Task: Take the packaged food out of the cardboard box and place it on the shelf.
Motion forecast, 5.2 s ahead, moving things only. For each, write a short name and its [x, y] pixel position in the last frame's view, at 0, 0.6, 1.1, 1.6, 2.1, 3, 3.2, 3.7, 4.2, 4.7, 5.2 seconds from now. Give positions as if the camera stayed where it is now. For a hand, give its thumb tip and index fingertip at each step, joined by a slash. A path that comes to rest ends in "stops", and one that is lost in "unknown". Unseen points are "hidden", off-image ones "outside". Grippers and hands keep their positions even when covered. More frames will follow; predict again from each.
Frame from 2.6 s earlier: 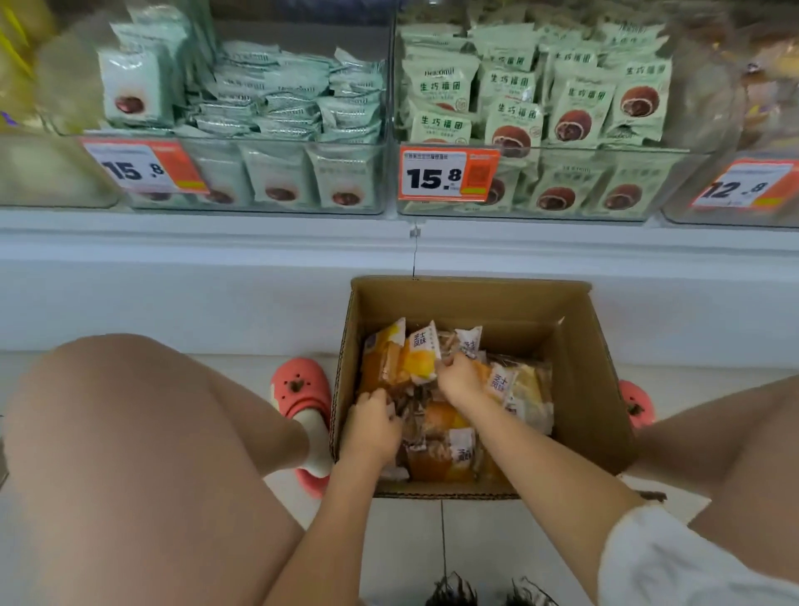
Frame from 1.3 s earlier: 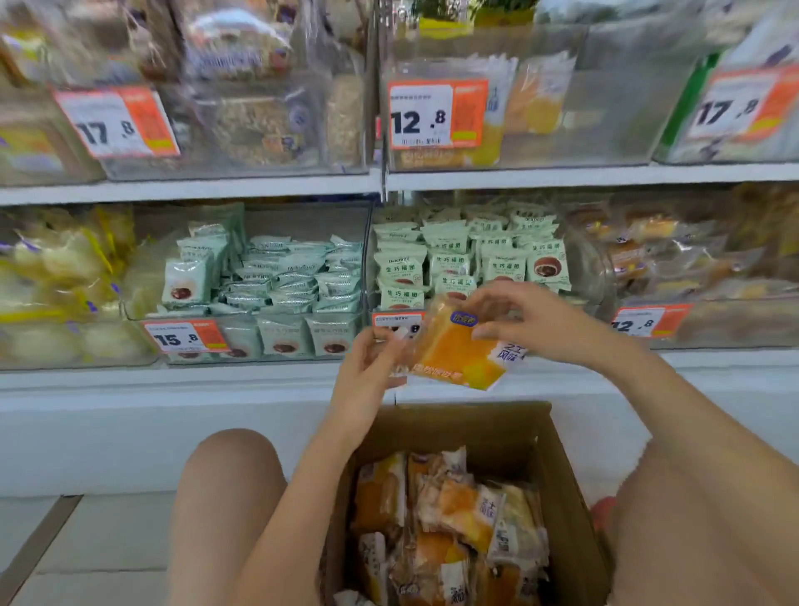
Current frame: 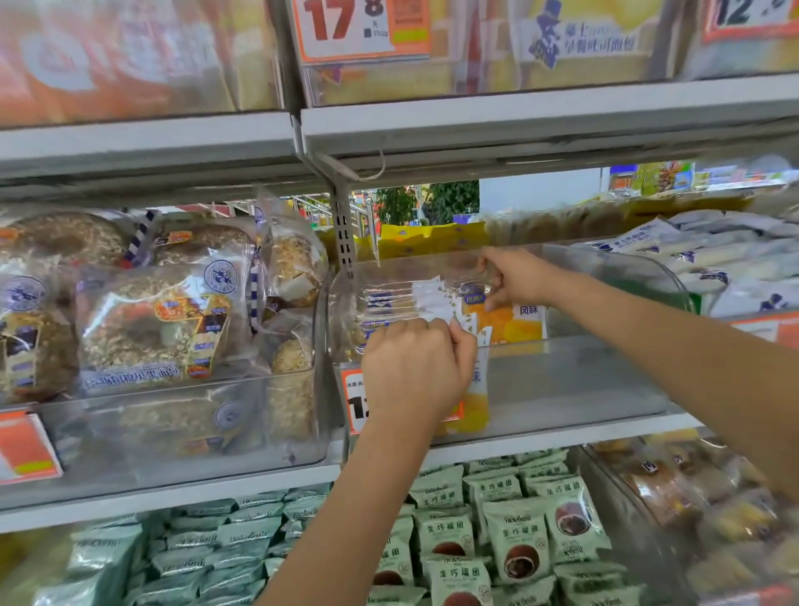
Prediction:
orange toast packet: hidden hidden outside outside outside outside outside [560, 228] [515, 316] stops
left hand: [443, 320]/[431, 361] outside outside outside outside outside outside [445, 334]/[427, 316] stops
right hand: [482, 314]/[479, 272] outside outside outside outside outside outside [564, 242]/[571, 200] [501, 334]/[493, 298] [515, 235]/[547, 249] [532, 231]/[545, 237]

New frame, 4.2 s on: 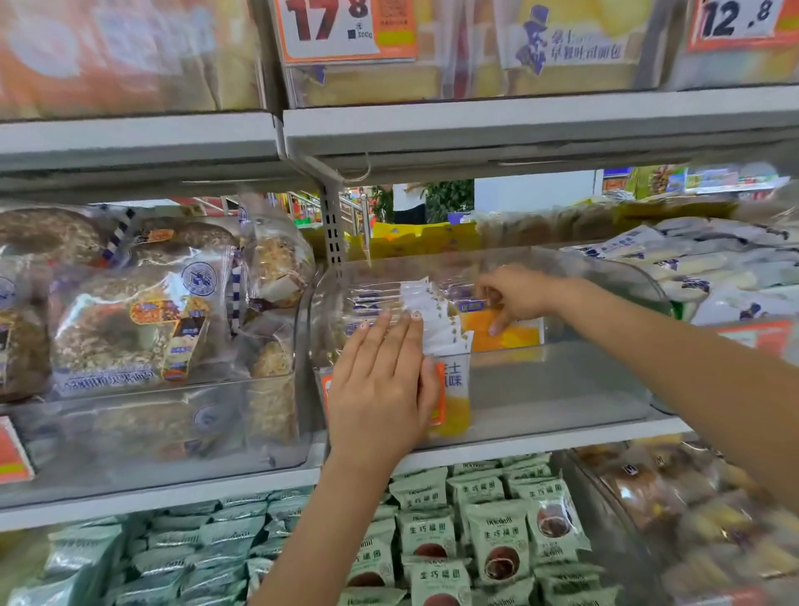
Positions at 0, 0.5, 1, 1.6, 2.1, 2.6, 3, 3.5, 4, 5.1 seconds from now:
orange toast packet: hidden hidden hidden outside outside outside outside outside outside [507, 326]
left hand: [424, 344]/[411, 317] [422, 344]/[410, 318] [422, 344]/[408, 319] outside outside outside outside outside outside [429, 336]/[410, 332]
right hand: [487, 337]/[480, 301] [502, 238]/[535, 253] [519, 235]/[533, 241] outside outside outside outside outside outside [498, 344]/[503, 293]

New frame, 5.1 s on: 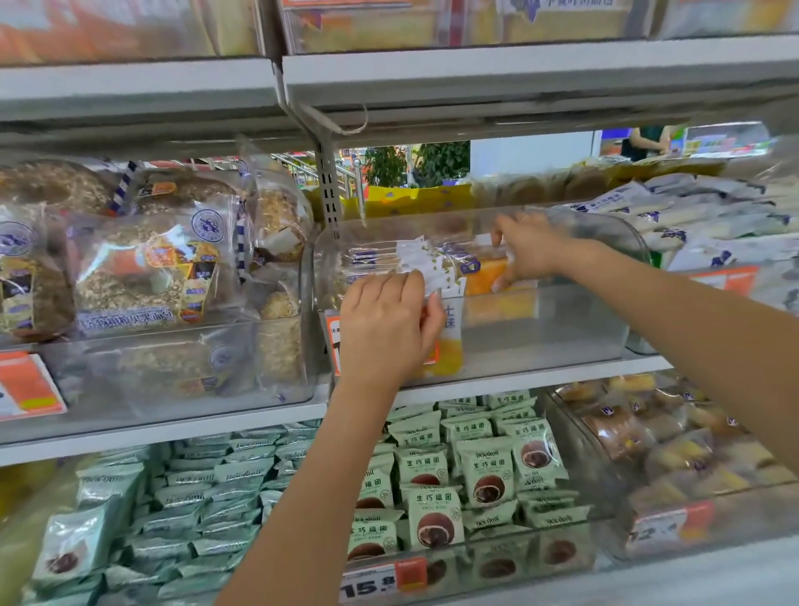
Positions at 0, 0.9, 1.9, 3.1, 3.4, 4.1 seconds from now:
orange toast packet: [499, 281] [533, 344] [533, 344] [533, 344] [530, 339] [508, 286]
orange toast packet: hidden outside outside [674, 106] [583, 136] [569, 172]
left hand: [425, 281]/[407, 281] outside outside [484, 258]/[497, 247] [515, 315]/[497, 301] [501, 278]/[486, 272]
right hand: [490, 296]/[496, 248] outside outside [634, 143]/[649, 109] [563, 155]/[571, 133] [558, 187]/[564, 169]

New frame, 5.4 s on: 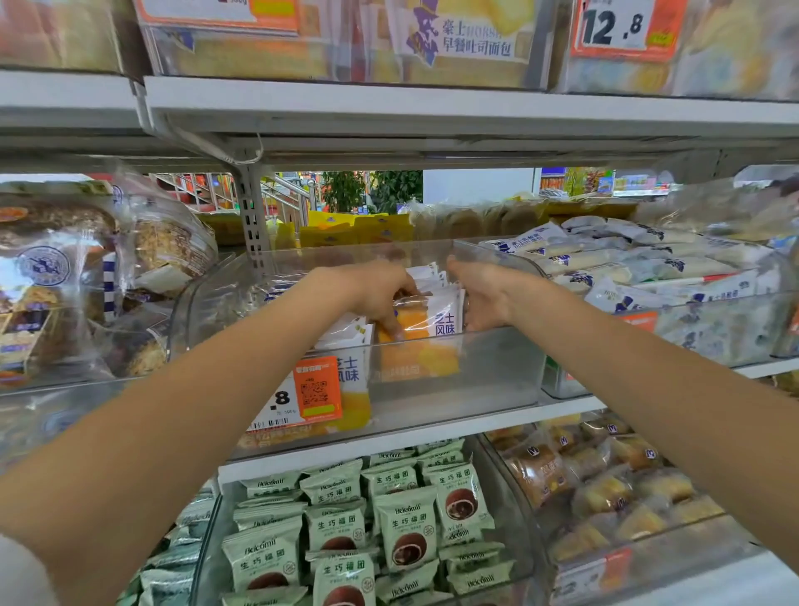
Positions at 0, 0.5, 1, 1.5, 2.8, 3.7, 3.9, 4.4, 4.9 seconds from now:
orange toast packet: hidden hidden outside outside outside [379, 526] [432, 239] [438, 326] [441, 333]
left hand: [407, 334]/[418, 285] [429, 287]/[426, 267] outside outside outside outside/[289, 587] [278, 379]/[284, 377] [309, 325]/[298, 353] [323, 343]/[311, 298]
right hand: [443, 258]/[434, 289] [443, 225]/[456, 237] outside outside outside outside/[382, 533] [425, 283]/[446, 227] [424, 339]/[418, 309] [392, 301]/[404, 280]

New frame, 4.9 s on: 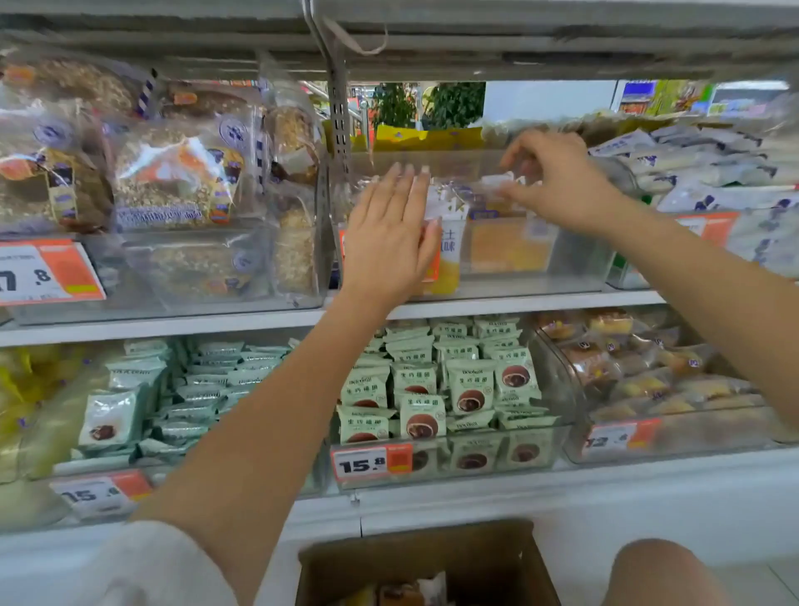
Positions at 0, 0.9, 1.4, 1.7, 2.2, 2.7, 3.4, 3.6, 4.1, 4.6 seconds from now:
orange toast packet: outside outside outside outside outside [553, 234] [510, 237] [508, 242] stops
left hand: [429, 218]/[417, 183] outside outside outside outside/[390, 556] [453, 225]/[435, 208] [418, 200]/[403, 232] [418, 200]/[405, 230] [439, 350]/[435, 339] outside
right hand: [488, 188]/[499, 170] outside outside outside [426, 592]/[412, 578] [557, 250]/[572, 206] [498, 248]/[499, 205] [495, 250]/[502, 209] [507, 250]/[496, 247] outside

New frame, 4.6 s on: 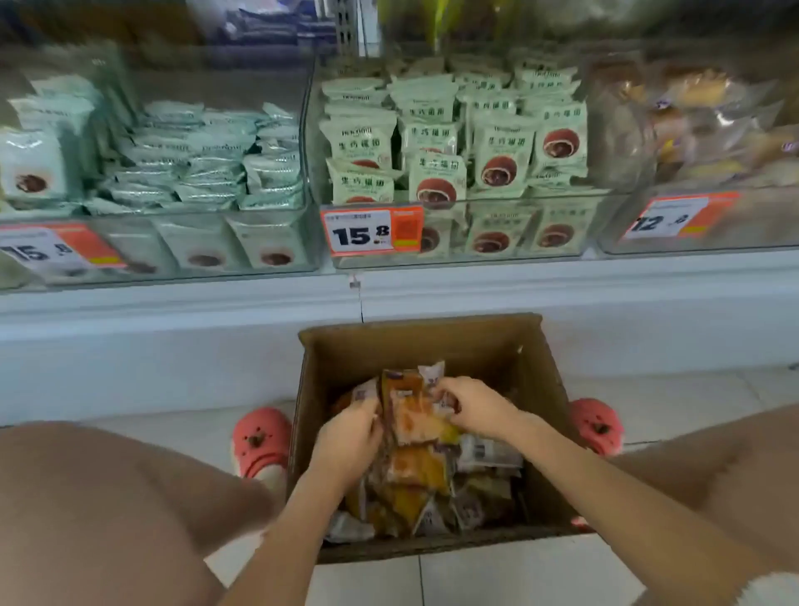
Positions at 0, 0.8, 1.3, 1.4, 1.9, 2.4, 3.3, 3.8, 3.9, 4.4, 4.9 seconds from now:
orange toast packet: [421, 416] [419, 428] [419, 409] [430, 399] [496, 227] outside outside outside outside hidden hidden
left hand: [380, 416]/[380, 413] [364, 451]/[365, 442] [416, 414]/[406, 399] [426, 406]/[414, 385] [503, 233]/[496, 204] outside outside outside outside [416, 397]/[424, 373] [374, 491]/[376, 455]
right hand: [440, 411]/[431, 391] [412, 424]/[445, 404] [452, 379]/[435, 380] [474, 372]/[458, 371] [491, 231]/[459, 120] unknown

